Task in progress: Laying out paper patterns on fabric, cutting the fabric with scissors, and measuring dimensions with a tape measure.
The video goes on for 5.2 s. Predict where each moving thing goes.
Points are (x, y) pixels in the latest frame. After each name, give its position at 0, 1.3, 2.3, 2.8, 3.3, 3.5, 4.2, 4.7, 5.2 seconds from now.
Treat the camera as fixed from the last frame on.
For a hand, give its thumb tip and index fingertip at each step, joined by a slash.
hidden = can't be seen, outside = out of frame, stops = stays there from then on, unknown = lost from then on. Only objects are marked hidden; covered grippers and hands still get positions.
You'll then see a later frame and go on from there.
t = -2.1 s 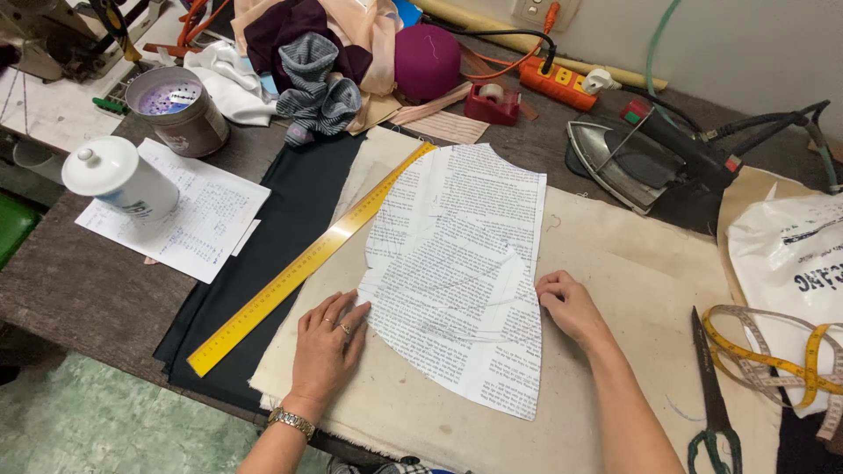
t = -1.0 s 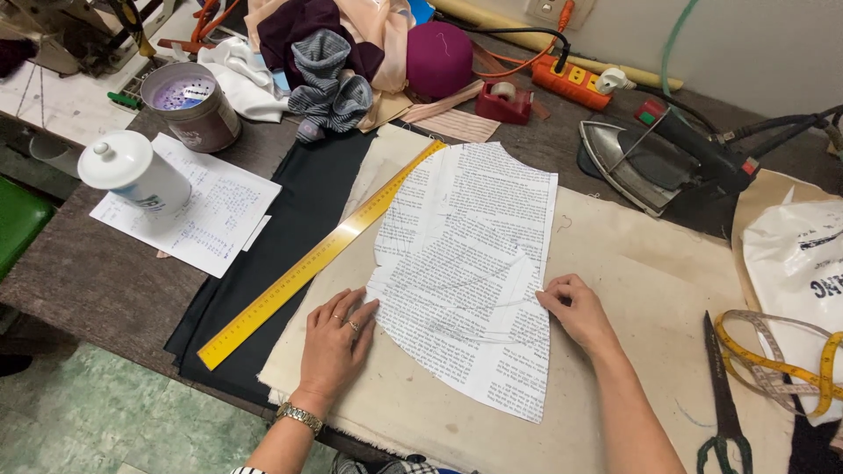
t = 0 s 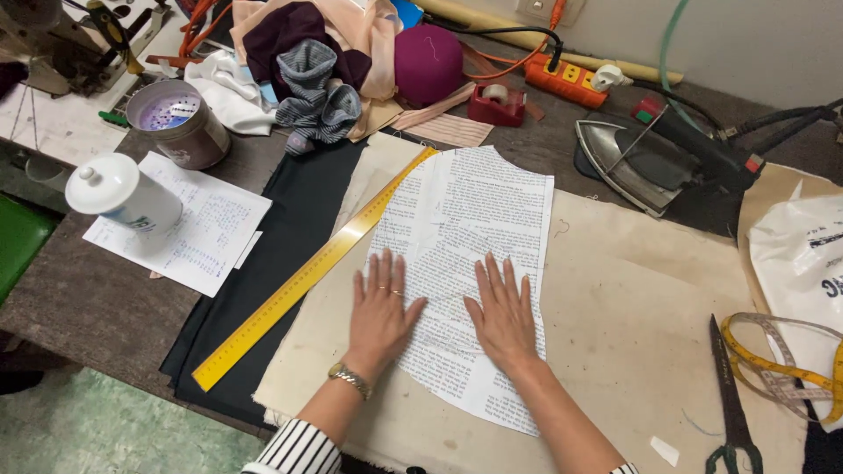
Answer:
fan-shaped paper pattern with pencil curves: (458, 340) (475, 342) (478, 396) (498, 368) (522, 321) (520, 322) (513, 326) (495, 352) (493, 353)
broad printed paper pattern with straight edges: (468, 221) (475, 219) (540, 295) (584, 277) stops
left hand: (430, 301)/(401, 258) (424, 300)/(388, 256) (385, 330)/(375, 326) (384, 330)/(377, 335) (382, 332)/(375, 331) (381, 332)/(373, 332) (385, 336)/(378, 333) (383, 334)/(378, 334) (379, 332)/(378, 336)
right hand: (464, 297)/(477, 264) (534, 267)/(540, 271) (548, 402)/(560, 425) (570, 382)/(565, 381) (582, 357)/(593, 339) (578, 362)/(591, 342) (582, 360)/(583, 343) (580, 363)/(578, 346) (572, 367)/(573, 353)

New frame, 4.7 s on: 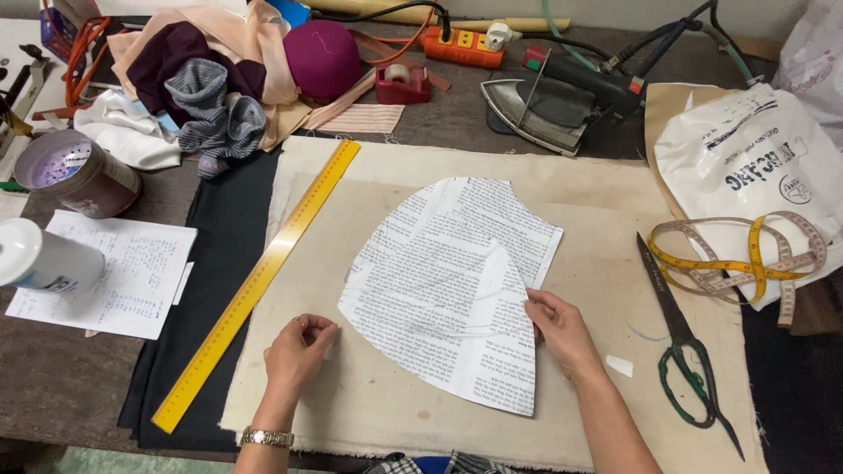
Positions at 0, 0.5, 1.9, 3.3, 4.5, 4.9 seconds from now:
fan-shaped paper pattern with pencil curves: (450, 319) (448, 320) (457, 315) (545, 256) (513, 236) (513, 236)
broad printed paper pattern with straight edges: (477, 224) (477, 224) (477, 224) (348, 339) (381, 332) (381, 332)
left hand: (334, 329)/(331, 330) (331, 328)/(332, 332) (268, 347)/(248, 325) (458, 381)/(463, 363) (405, 293)/(390, 256) (408, 296)/(391, 253)
right hand: (526, 306)/(523, 291) (519, 312)/(519, 299) (511, 306)/(511, 292) (596, 286)/(598, 281) (419, 295)/(415, 270) (602, 316)/(597, 303)

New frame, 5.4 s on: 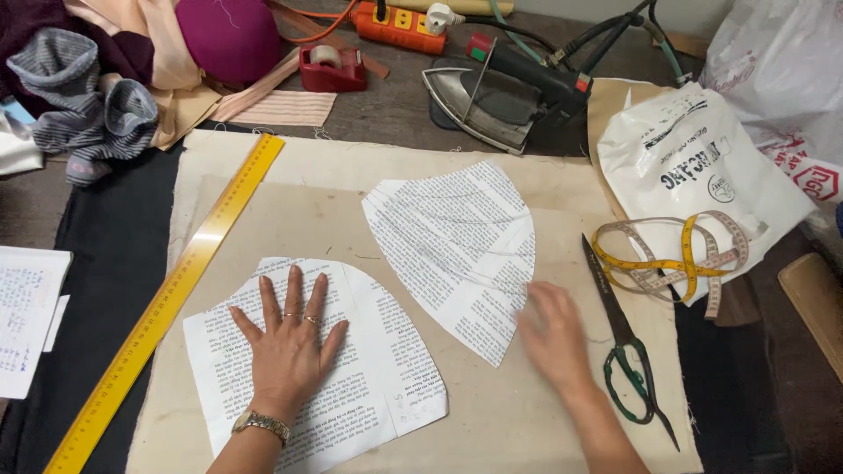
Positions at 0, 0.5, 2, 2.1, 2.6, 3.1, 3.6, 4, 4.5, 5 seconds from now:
fan-shaped paper pattern with pencil curves: (458, 250) (458, 242) (498, 262) (493, 263) (482, 251) (482, 251) (482, 251) (460, 258) (358, 258) (306, 310)
broad printed paper pattern with straight edges: (314, 369) (314, 369) (314, 369) (314, 369) (314, 369) (318, 366) (469, 265) (596, 233) (570, 235) (489, 231)
left hand: (344, 324)/(321, 275) (345, 322)/(320, 274) (343, 323)/(318, 277) (342, 322)/(318, 277) (340, 322)/(315, 276) (326, 319)/(306, 279) (312, 304)/(305, 283) (434, 306)/(416, 304) (273, 277)/(274, 275) (390, 380)/(396, 353)
right hand: (518, 314)/(525, 287) (484, 332)/(466, 296) (498, 337)/(483, 352) (487, 344)/(474, 387) (442, 356)/(441, 351) (407, 351)/(402, 347) (562, 291)/(578, 272) (672, 304)/(678, 299) (643, 301)/(646, 288) (574, 290)/(575, 284)

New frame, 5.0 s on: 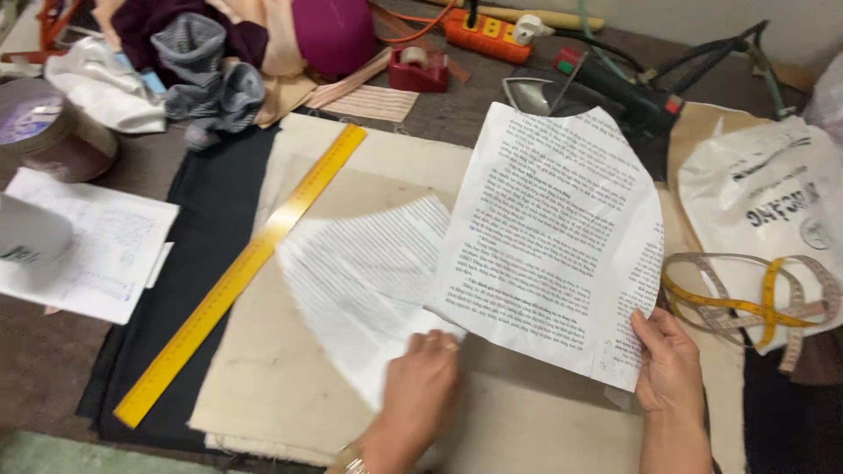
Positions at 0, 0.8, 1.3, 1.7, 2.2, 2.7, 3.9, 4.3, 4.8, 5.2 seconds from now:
fan-shaped paper pattern with pencil curves: (369, 290) (310, 298) stops
broad printed paper pattern with straight edges: (553, 244) (411, 323) (404, 326) (404, 322) (406, 321) (406, 325) (406, 321) (407, 320) (403, 315) (400, 314)
left hand: (437, 370)/(446, 346) (399, 288)/(393, 263) (440, 267)/(436, 231) (439, 264)/(438, 230) (438, 268)/(440, 231) (440, 273)/(439, 233) (453, 285)/(440, 234) (462, 305)/(440, 236) stops
right hand: (636, 316)/(637, 310) (496, 362)/(493, 386) (491, 365)/(487, 387) (489, 370)/(479, 387) (488, 361)/(492, 390) (487, 358)/(493, 389) (493, 358)/(490, 378) (491, 388)/(495, 399) (491, 409)/(492, 435) (487, 406)/(493, 425)

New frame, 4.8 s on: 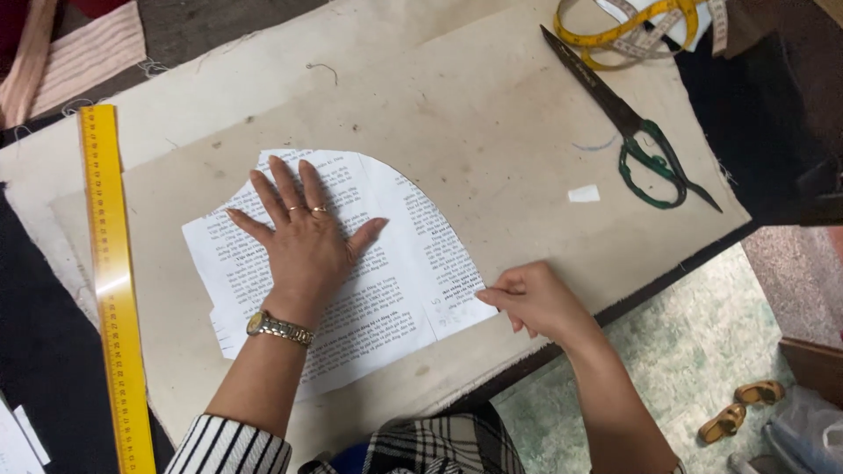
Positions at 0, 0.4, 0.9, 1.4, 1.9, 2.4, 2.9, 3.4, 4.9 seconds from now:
broad printed paper pattern with straight edges: (336, 270) (330, 271) (330, 271) (330, 270) (338, 275) (353, 265) stops
left hand: (383, 220)/(300, 162) (385, 222)/(300, 163) (384, 222)/(301, 161) (385, 221)/(299, 164) (382, 222)/(299, 164) (387, 217)/(297, 160) (308, 186)/(264, 150) (257, 160)/(240, 143) (399, 213)/(330, 161)
right hand: (478, 292)/(493, 313) (472, 291)/(489, 303) (473, 294)/(493, 307) (473, 293)/(492, 306) (474, 294)/(500, 304) (420, 234)/(419, 205) (343, 210)/(339, 163) (349, 217)/(347, 168) (588, 188)/(586, 157)

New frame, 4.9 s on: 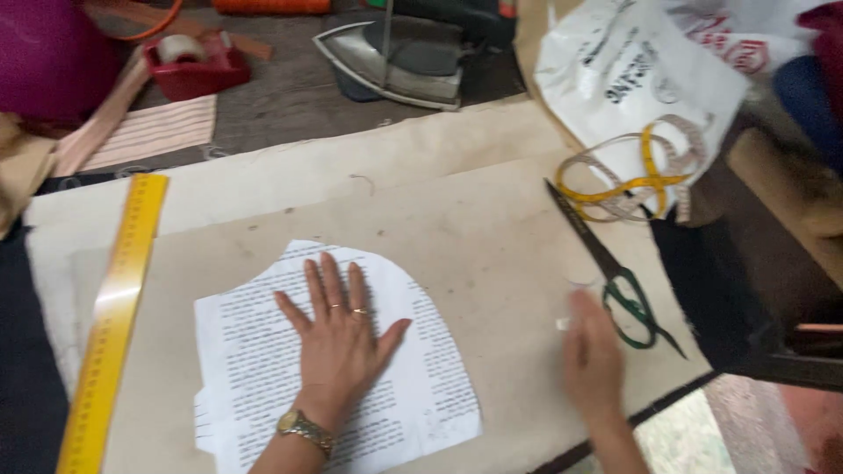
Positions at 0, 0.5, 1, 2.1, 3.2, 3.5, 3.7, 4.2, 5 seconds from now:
large green-handled scissors: (607, 263) (606, 265) (550, 343) (502, 348) (494, 337) (493, 337) (492, 336) (492, 331) (486, 318)
right hand: (577, 327)/(576, 297) (617, 317)/(629, 262) (545, 364)/(547, 350) (513, 348)/(506, 378) (505, 337)/(501, 372) (503, 336)/(506, 373) (502, 334)/(506, 372) (497, 336)/(517, 367) (489, 329)/(522, 353)

